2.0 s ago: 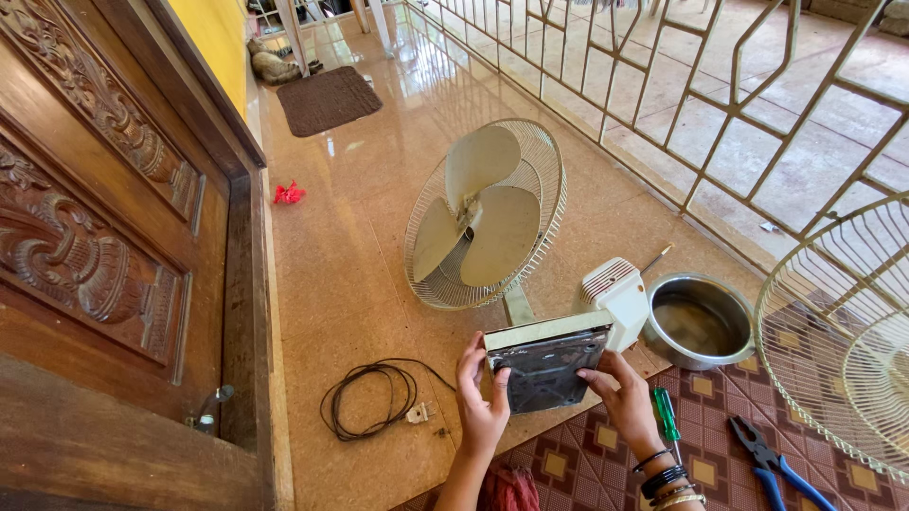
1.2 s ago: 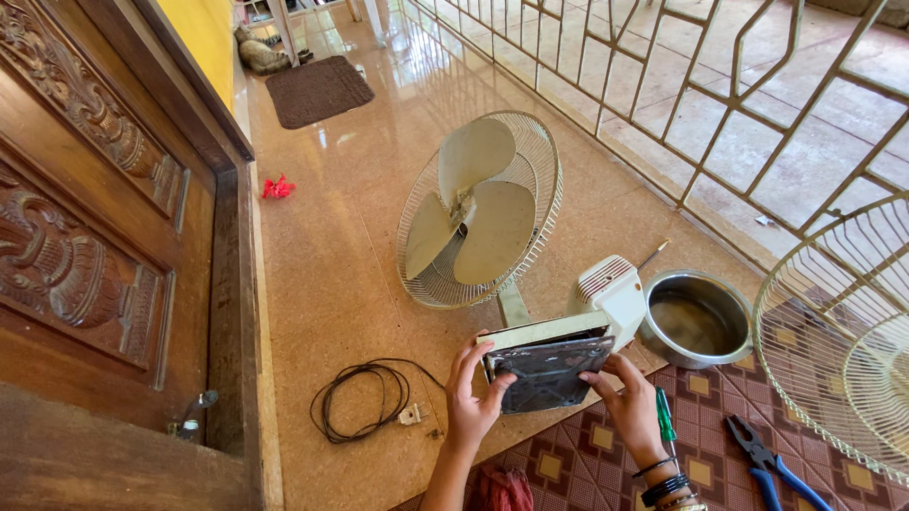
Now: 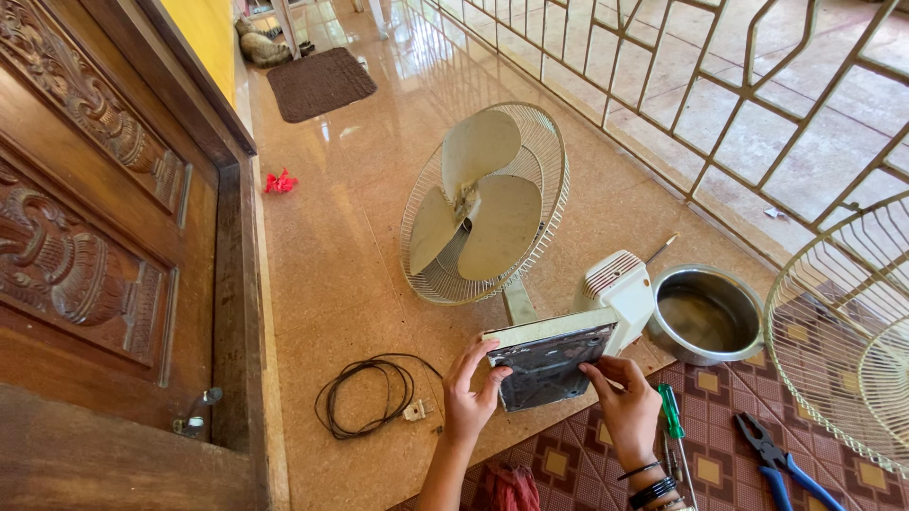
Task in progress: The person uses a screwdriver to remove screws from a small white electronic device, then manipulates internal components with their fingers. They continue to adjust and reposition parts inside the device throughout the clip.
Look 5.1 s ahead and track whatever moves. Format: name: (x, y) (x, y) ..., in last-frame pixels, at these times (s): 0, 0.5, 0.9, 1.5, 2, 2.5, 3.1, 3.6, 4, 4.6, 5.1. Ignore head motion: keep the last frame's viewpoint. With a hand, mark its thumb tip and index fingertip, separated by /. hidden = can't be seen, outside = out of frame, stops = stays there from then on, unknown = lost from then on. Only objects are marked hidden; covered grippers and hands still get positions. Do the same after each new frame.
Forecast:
dark metal fan base plate: (548, 368) (547, 371) (552, 383) (555, 390) (552, 395) (547, 393) (547, 391) (546, 390) (544, 385) stops
left hand: (510, 368)/(495, 342) (497, 363)/(491, 341) (516, 375)/(497, 344) (502, 375)/(492, 341) (494, 367)/(490, 342) (490, 362)/(490, 346) (491, 364)/(491, 346) (513, 391)/(475, 351) (503, 383)/(497, 379) stops
right hand: (585, 369)/(602, 362) (582, 371)/(600, 363) (557, 381)/(569, 327) (540, 388)/(571, 334) (515, 398)/(570, 334) (513, 392)/(567, 334) (523, 394)/(546, 340) (536, 386)/(544, 358) (534, 386)/(542, 357) (546, 381)/(547, 354) (547, 377)/(549, 356)

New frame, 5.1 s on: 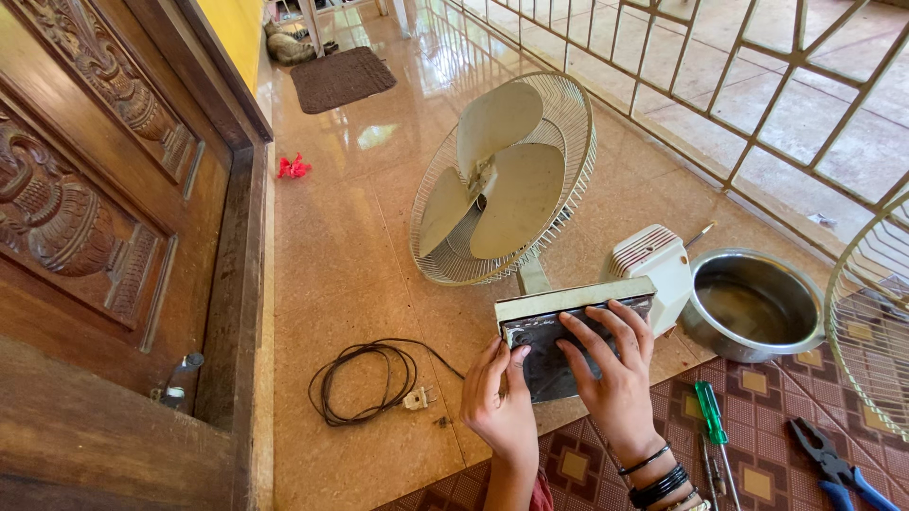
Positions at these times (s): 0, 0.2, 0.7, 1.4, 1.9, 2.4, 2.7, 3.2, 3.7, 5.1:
dark-handled screwdriver: (709, 474) (709, 474) (709, 474) (709, 474) (709, 474) (709, 474) (709, 474) (709, 474) outside (562, 406)
left hand: (519, 351)/(510, 344) (517, 351)/(509, 345) (516, 343)/(498, 339) (514, 338)/(498, 309) (516, 336)/(498, 307) (512, 336)/(488, 306) (507, 337)/(484, 306) (510, 336)/(488, 303) (511, 335)/(488, 303) (514, 336)/(498, 305)
right hand: (565, 346)/(567, 317) (564, 348)/(565, 318) (550, 352)/(563, 319) (526, 337)/(548, 284) (523, 338)/(549, 288) (544, 339)/(555, 289) (682, 381)/(690, 372) (708, 424)/(741, 419) (700, 451)/(708, 460) (554, 416)/(548, 364)

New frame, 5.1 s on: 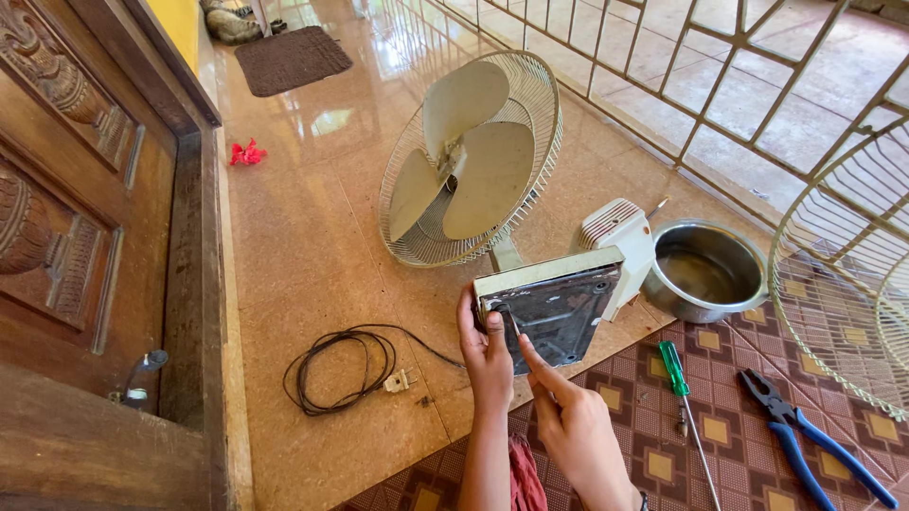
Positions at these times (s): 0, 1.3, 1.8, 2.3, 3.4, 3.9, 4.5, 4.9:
dark-handled screwdriver: (541, 378) (570, 419) (576, 436) (559, 440) (586, 465) outside outside (574, 488)
left hand: (494, 312)/(475, 283) (493, 317)/(476, 285) (519, 328)/(530, 322) (506, 328)/(522, 324) (517, 328)/(530, 331) (521, 319)/(516, 300) (522, 328)/(534, 335) (518, 327)/(525, 338)
right hand: (536, 386)/(529, 337) (562, 367)/(531, 340) (550, 363)/(564, 392) (540, 381)/(531, 381) (553, 453)/(571, 434) (572, 437)/(542, 438) (556, 441)/(526, 443) (536, 447)/(558, 420)

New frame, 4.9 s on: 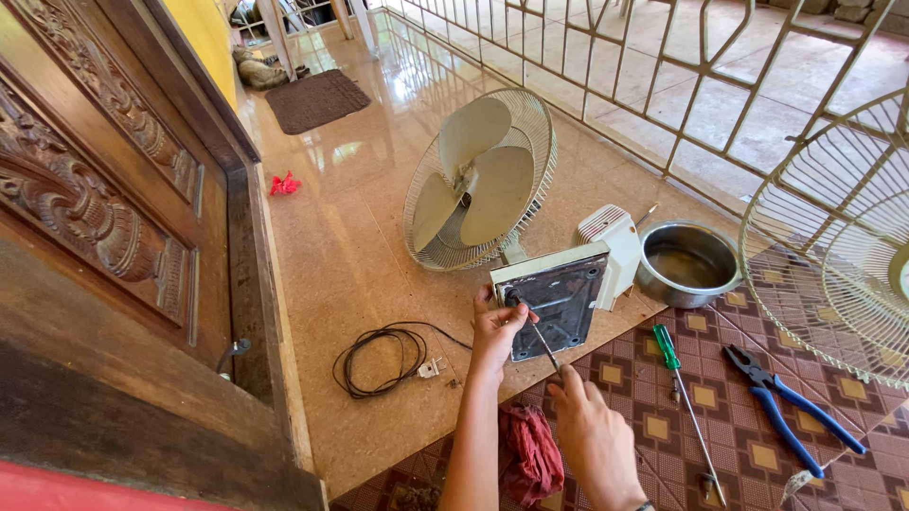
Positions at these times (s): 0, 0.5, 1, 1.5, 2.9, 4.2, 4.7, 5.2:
left hand: (527, 303)/(533, 313) (529, 303)/(536, 314) (516, 297)/(524, 307) (529, 303)/(537, 312) (526, 301)/(534, 311) (529, 297)/(535, 312) (524, 295)/(499, 279) (530, 298)/(502, 277)
right hand: (545, 391)/(562, 372) (560, 386)/(571, 370) (567, 383)/(551, 386) (549, 384)/(562, 388) (577, 375)/(542, 379) (576, 380)/(568, 377) (581, 373)/(554, 381) (575, 382)/(552, 388)

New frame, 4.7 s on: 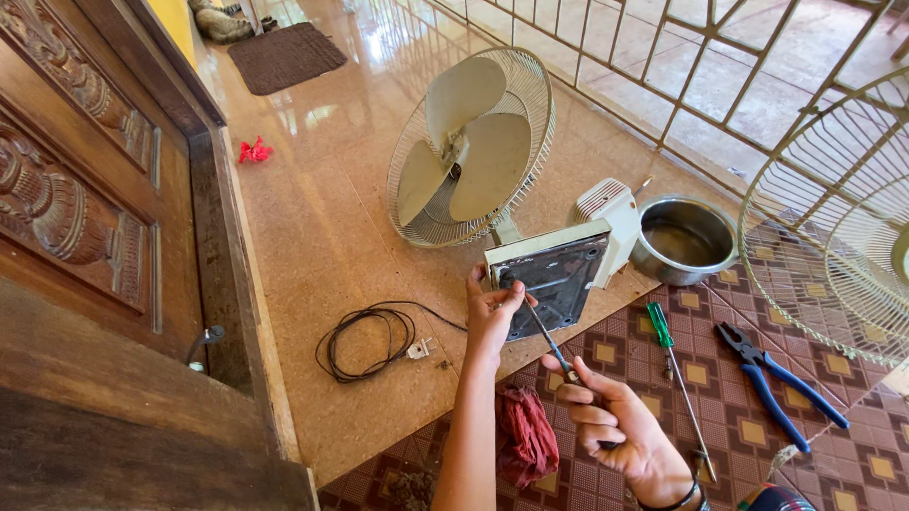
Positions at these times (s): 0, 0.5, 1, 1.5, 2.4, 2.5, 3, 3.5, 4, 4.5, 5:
dark-handled screwdriver: (565, 368) (559, 367) (550, 366) (586, 356) (618, 282) (617, 285) (558, 344) (552, 352) stops
left hand: (520, 283)/(491, 264) (525, 286)/(495, 262) (521, 284)/(494, 266) (496, 278)/(489, 274) (515, 302)/(487, 282) (512, 294)/(488, 283) (512, 290)/(514, 267) (518, 296)/(508, 293) (518, 295)/(529, 300) stops
right hand: (579, 367)/(549, 374) (572, 375)/(546, 381) (562, 370)/(546, 373) (579, 382)/(585, 398) (584, 294)/(593, 271) (587, 297)/(601, 274) (563, 378)/(563, 335) (551, 377)/(553, 347) (557, 374)/(547, 348) (555, 374)/(553, 351) (553, 386)/(560, 347)

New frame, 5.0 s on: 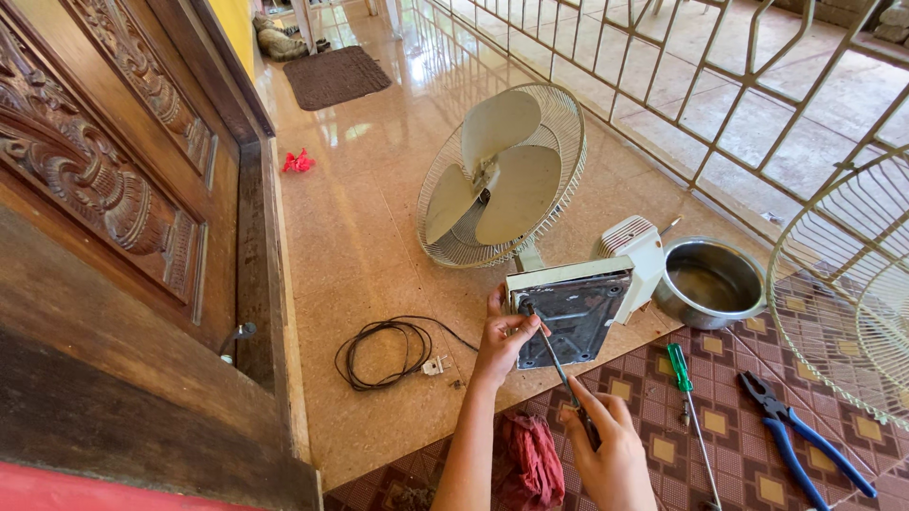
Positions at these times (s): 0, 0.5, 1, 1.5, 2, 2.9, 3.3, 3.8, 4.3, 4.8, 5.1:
dark metal fan base plate: (567, 321) (566, 322) (567, 320) (567, 317) (566, 315) (575, 300) stops
dark-handled screwdriver: (568, 386) (567, 385) (566, 384) (563, 392) (583, 385) (579, 366) (595, 364) stops
left hand: (540, 320)/(544, 327) (538, 316)/(544, 321) (537, 316)/(547, 324) (538, 313)/(543, 324) (538, 309)/(545, 318) (549, 290)/(559, 301) stops
right hand: (566, 413)/(575, 375) (568, 412)/(573, 382) (566, 412)/(568, 380) (566, 412)/(548, 400) (602, 395)/(572, 392) (575, 376)/(583, 379) (580, 380)/(591, 377) (601, 369)/(578, 373) (601, 369)/(576, 372) (602, 372)/(579, 372) (594, 378)/(605, 356)

